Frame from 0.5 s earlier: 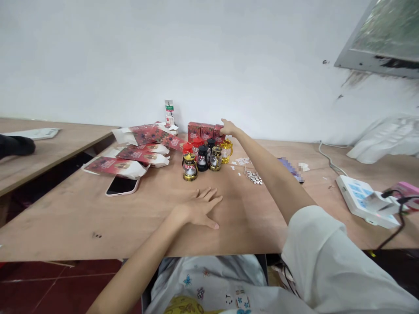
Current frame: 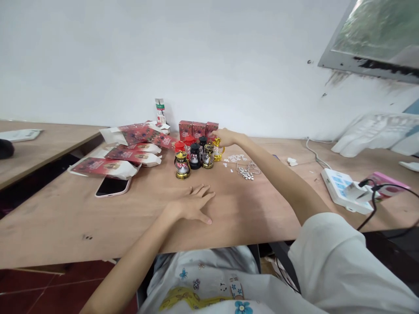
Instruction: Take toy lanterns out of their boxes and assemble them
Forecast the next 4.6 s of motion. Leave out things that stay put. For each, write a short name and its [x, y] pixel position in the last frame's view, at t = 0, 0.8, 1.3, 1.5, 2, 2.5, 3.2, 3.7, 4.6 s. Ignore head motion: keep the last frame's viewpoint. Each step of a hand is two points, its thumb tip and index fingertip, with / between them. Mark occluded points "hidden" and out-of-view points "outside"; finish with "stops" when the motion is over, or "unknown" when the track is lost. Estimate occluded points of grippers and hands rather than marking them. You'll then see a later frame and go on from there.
gold toy lantern: [217, 149] [223, 171] [204, 170] [205, 173] [208, 178] [209, 179] [210, 181] [212, 182] [208, 184]
left hand: [210, 225]/[215, 195] [228, 196]/[219, 158] [214, 180]/[206, 158] [217, 183]/[207, 165] [218, 185]/[209, 171] [217, 185]/[210, 173] [217, 187]/[210, 174] [216, 189]/[213, 175] [215, 185]/[210, 179]
right hand: [220, 146]/[210, 139] [230, 167]/[228, 168] [246, 165]/[242, 165] [244, 169]/[242, 171] [243, 171]/[244, 173] [248, 172]/[244, 172] [245, 171]/[244, 171] [244, 170]/[244, 171] [217, 185]/[214, 185]

